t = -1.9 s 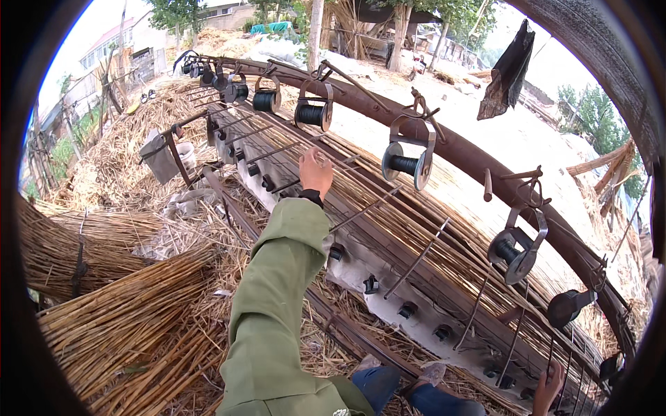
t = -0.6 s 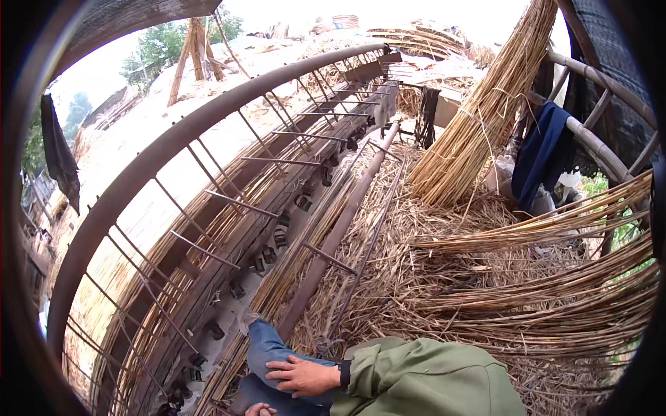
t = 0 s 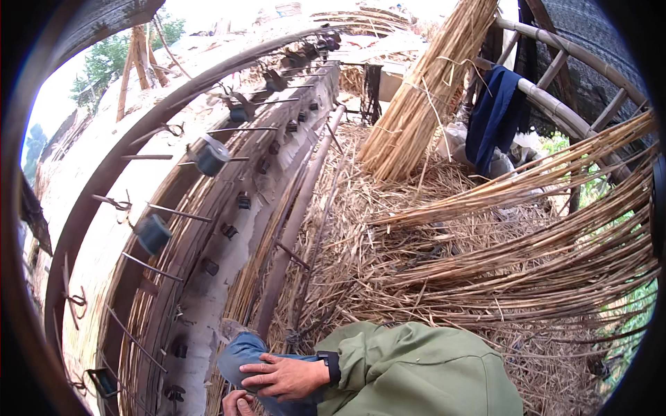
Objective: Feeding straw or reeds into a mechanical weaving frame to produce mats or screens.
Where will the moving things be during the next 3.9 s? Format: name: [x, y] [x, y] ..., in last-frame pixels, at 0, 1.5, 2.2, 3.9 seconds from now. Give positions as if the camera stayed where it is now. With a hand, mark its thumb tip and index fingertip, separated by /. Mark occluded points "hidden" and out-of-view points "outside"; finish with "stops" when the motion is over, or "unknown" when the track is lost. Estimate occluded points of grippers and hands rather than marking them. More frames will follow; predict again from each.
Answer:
small bunch of long reeds: hidden [504, 223] [145, 273] [273, 298]
left hand: [236, 399]/[241, 393] [207, 375]/[210, 368] [275, 349]/[232, 320] outside
right hand: [280, 398]/[264, 393] [482, 220]/[474, 227] [291, 316]/[296, 314] outside/[240, 408]

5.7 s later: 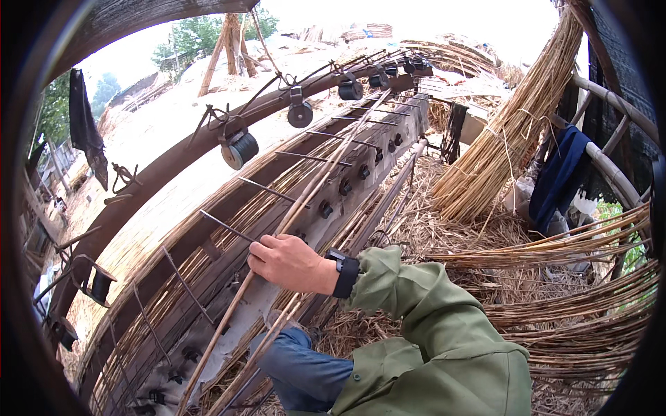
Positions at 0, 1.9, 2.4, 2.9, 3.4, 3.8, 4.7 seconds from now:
small bunch of long reeds: [291, 216] outside outside [279, 399] [346, 220] [317, 203] [281, 252]
left hand: outside/[168, 413] outside outside outside outside outside/[151, 412] unknown
right hand: [285, 265]/[281, 257] [306, 415]/[296, 412] [299, 402]/[290, 399] [301, 382]/[293, 375] [358, 219]/[353, 206] [293, 246]/[285, 234] [297, 240]/[293, 238]

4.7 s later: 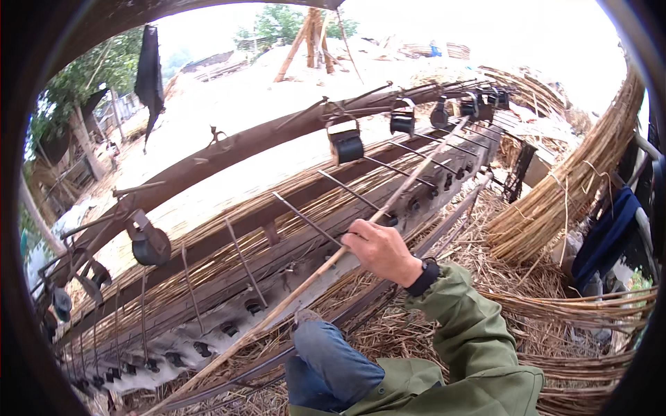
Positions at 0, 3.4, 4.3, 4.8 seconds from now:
thick yellow reed stalk: hidden hidden [342, 349] [229, 404]
right hand: [356, 247]/[354, 244] [245, 285]/[248, 270] [483, 168]/[475, 178] unknown

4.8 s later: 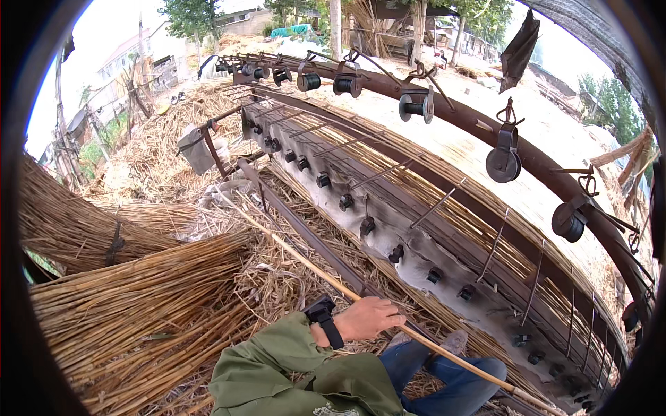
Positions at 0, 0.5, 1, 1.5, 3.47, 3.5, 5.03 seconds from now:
thick yellow reed stalk: [380, 312] [346, 218] [408, 218] [405, 220] [529, 236] [526, 237] hidden
left hand: [391, 323]/[403, 320] [319, 194]/[323, 188] [403, 222]/[412, 213] [405, 225]/[413, 216] [452, 187]/[455, 172] [459, 195]/[462, 176] [472, 200]/[469, 191]

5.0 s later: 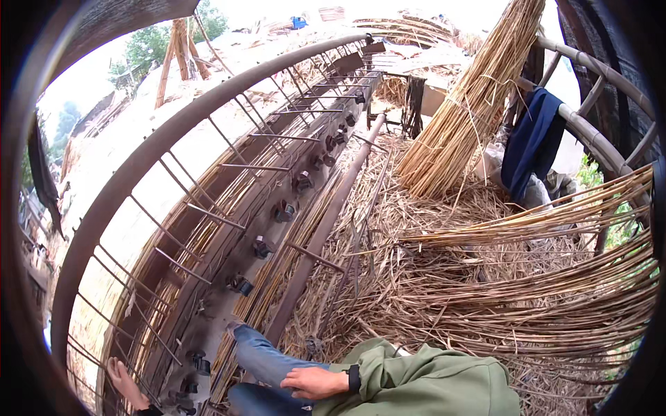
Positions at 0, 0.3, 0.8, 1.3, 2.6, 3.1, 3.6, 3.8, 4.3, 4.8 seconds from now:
left hand: [115, 362]/[111, 357] [141, 378]/[129, 370] [158, 395]/[141, 388] [169, 400]/[149, 393] [279, 341]/[271, 335] [283, 335]/[273, 333] [285, 323]/[278, 321] [279, 328]/[273, 326] [279, 333]/[272, 331] [278, 339]/[270, 340]
right hand: [296, 395]/[285, 386] [297, 395]/[285, 386] [301, 382]/[294, 374] [299, 396]/[293, 390] unknown

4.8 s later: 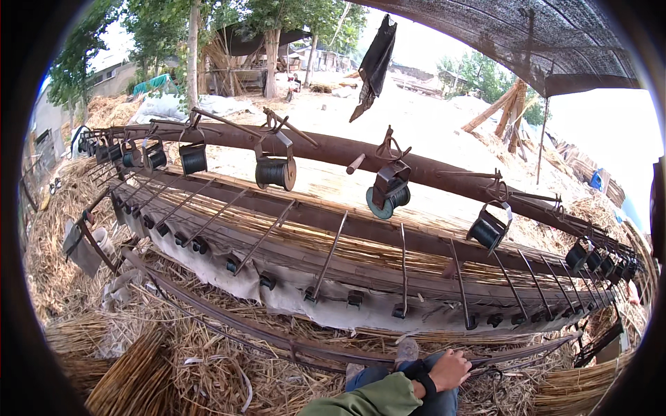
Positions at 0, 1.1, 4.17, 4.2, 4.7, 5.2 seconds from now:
few thin pale reeds: hidden [318, 366] [279, 239] [282, 237] [332, 225] hidden
left hand: [467, 377]/[462, 371] [305, 351]/[310, 352] [264, 223]/[270, 232] [267, 222]/[273, 231] [308, 230]/[308, 229] [329, 234]/[337, 235]
right hand: outside [446, 393]/[444, 384] [509, 311]/[505, 301] [511, 318]/[505, 310] [440, 378]/[439, 368] [423, 394]/[423, 392]

